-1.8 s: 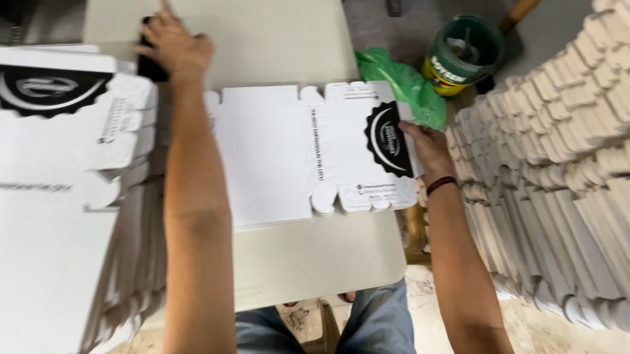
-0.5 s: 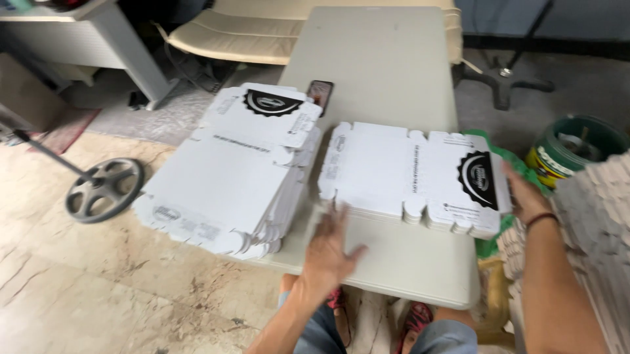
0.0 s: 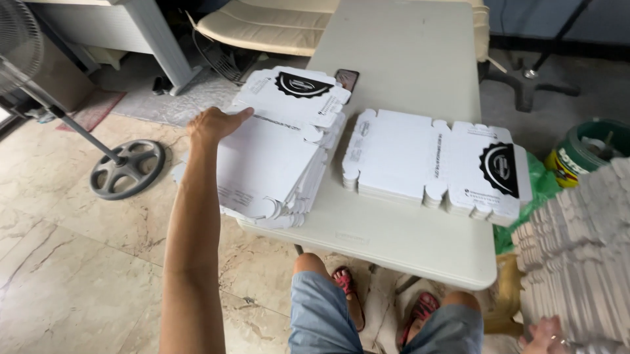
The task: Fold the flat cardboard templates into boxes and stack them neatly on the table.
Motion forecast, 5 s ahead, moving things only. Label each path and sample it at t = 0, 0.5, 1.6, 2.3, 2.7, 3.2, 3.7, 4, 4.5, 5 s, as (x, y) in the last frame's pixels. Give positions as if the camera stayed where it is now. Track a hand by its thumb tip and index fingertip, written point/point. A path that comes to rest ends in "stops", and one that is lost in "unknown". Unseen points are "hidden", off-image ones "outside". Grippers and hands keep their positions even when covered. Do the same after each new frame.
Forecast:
thick bundle of white cardboard box templates: (271, 138) (264, 140) (282, 147) (288, 144) (301, 166) (299, 238) (378, 333) (396, 317) outside (398, 324)
left hand: (253, 108)/(218, 121) (242, 107)/(209, 115) (250, 124)/(222, 129) (238, 119)/(205, 102) (249, 159)/(237, 158) (211, 302)/(253, 258) (277, 319)/(287, 314) (290, 312)/(294, 298) (306, 333)/(314, 284) (319, 314)/(315, 277)

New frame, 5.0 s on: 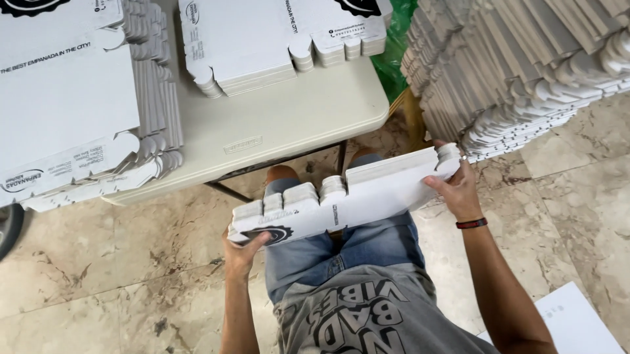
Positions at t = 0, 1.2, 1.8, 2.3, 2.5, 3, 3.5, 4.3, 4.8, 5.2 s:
thick bundle of white cardboard box templates: (343, 202) (333, 182) (310, 231) (320, 242) (319, 245) (296, 237) (288, 231) (303, 220) (299, 216) (290, 222)
left hand: (273, 236)/(252, 208) (275, 230)/(256, 235) (237, 256)/(234, 247) (261, 253)/(273, 267) (252, 257)/(255, 259) (256, 198)/(270, 211) (230, 194)/(248, 210) (230, 206)/(249, 228) (228, 206)/(247, 224) (226, 206)/(247, 221)
right hand: (437, 183)/(451, 154) (404, 179)/(438, 196) (348, 176)/(375, 149) (305, 172)/(320, 178) (297, 173)/(321, 178) (271, 218)/(293, 194) (268, 210)/(272, 185) (346, 202)/(336, 198) (345, 192)/(322, 180) (343, 208)/(323, 186)

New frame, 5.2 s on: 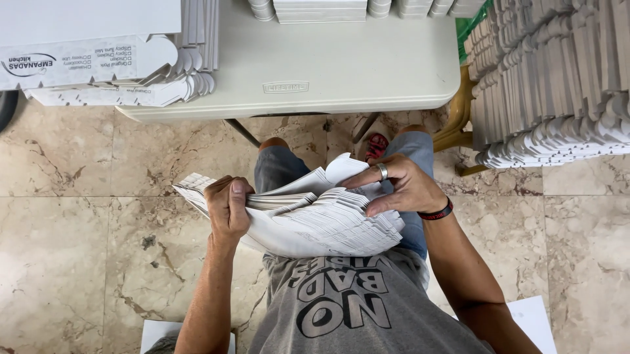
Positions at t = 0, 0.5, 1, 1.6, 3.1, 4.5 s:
thick bundle of white cardboard box templates: (300, 216) (287, 216) (319, 210) (351, 200) stops
left hand: (233, 182)/(252, 200) (231, 176)/(249, 194) (288, 140)/(283, 172) (278, 146)/(294, 157) (259, 140)/(286, 155) (260, 141)/(287, 160)
right hand: (362, 219)/(347, 189) (364, 202)/(336, 182) (404, 190)/(409, 169) (421, 207)/(401, 157) (407, 187)/(391, 140) (405, 189)/(390, 142)

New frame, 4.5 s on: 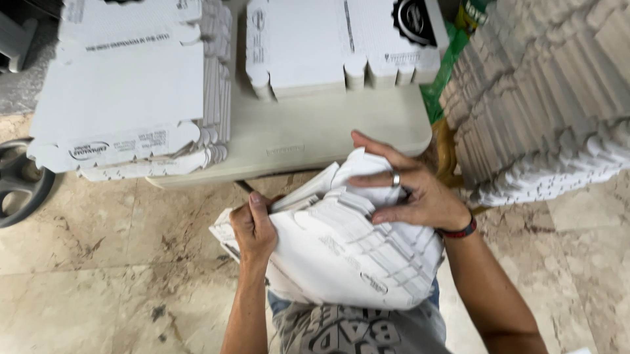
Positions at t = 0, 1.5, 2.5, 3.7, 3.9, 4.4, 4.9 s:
thick bundle of white cardboard box templates: (330, 246) (305, 246) stops
left hand: (250, 198)/(276, 213) (252, 197)/(271, 220) (256, 200)/(272, 221) (258, 202)/(268, 227) (260, 202)/(271, 224) (261, 203)/(277, 220) (264, 202)/(272, 229)
right hand: (370, 225)/(351, 186) (355, 231)/(337, 187) (357, 198)/(339, 189) (360, 229)/(341, 200) (359, 245)/(343, 201) (359, 240)/(344, 200) (358, 225)/(338, 208)

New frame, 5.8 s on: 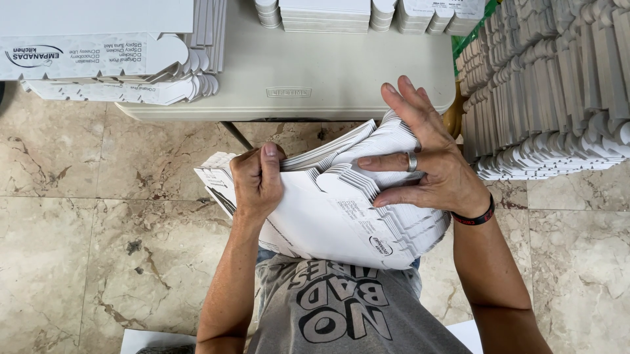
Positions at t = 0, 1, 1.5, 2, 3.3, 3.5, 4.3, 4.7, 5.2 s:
thick bundle of white cardboard box templates: (317, 199) (335, 194) (347, 196) (347, 196) (347, 196) (347, 196) (347, 196) (347, 196) (343, 217)
thin bundle of white cardboard box templates: hidden hidden (311, 213) outside outside stops
left hand: (269, 146)/(279, 172) (393, 119)/(373, 131) (318, 162)/(323, 146) outside (311, 11)/outside (295, 7)/outside (297, 3)/outside (304, 27)/outside (261, 201)/(274, 213)
right hand: (371, 201)/(363, 163) (409, 169)/(412, 166) (382, 175)/(371, 175) (349, 62)/(343, 47) (485, 8)/outside (485, 7)/outside (484, 12)/(496, 2) (484, 24)/outside (435, 183)/(457, 181)

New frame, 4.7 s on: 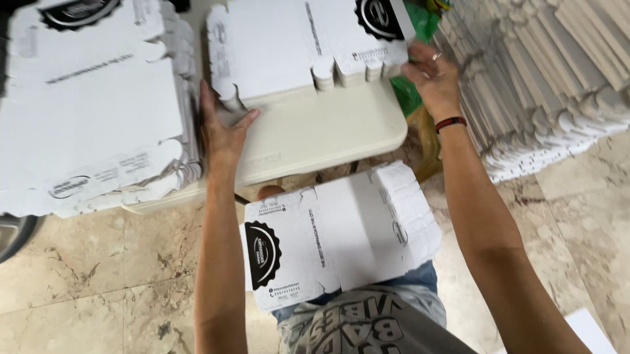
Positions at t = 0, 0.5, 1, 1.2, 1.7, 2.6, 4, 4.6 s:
thick bundle of white cardboard box templates: (337, 236) (341, 257) (374, 242) (383, 131) (331, 119) (336, 123) (294, 22) (296, 53)
left hand: (256, 111)/(199, 80) (258, 262)/(273, 270) (259, 296)/(258, 269) (225, 197)/(207, 169) (205, 168)/(178, 136) (218, 173)/(201, 156) (181, 28)/(184, 12) (198, 77)/(203, 61)
right hand: (404, 68)/(413, 44) (406, 209)/(435, 200) (470, 236)/(479, 243) (509, 141)/(560, 102) (459, 110)/(473, 65) (465, 111)/(472, 82) outside (387, 13)/(388, 11)

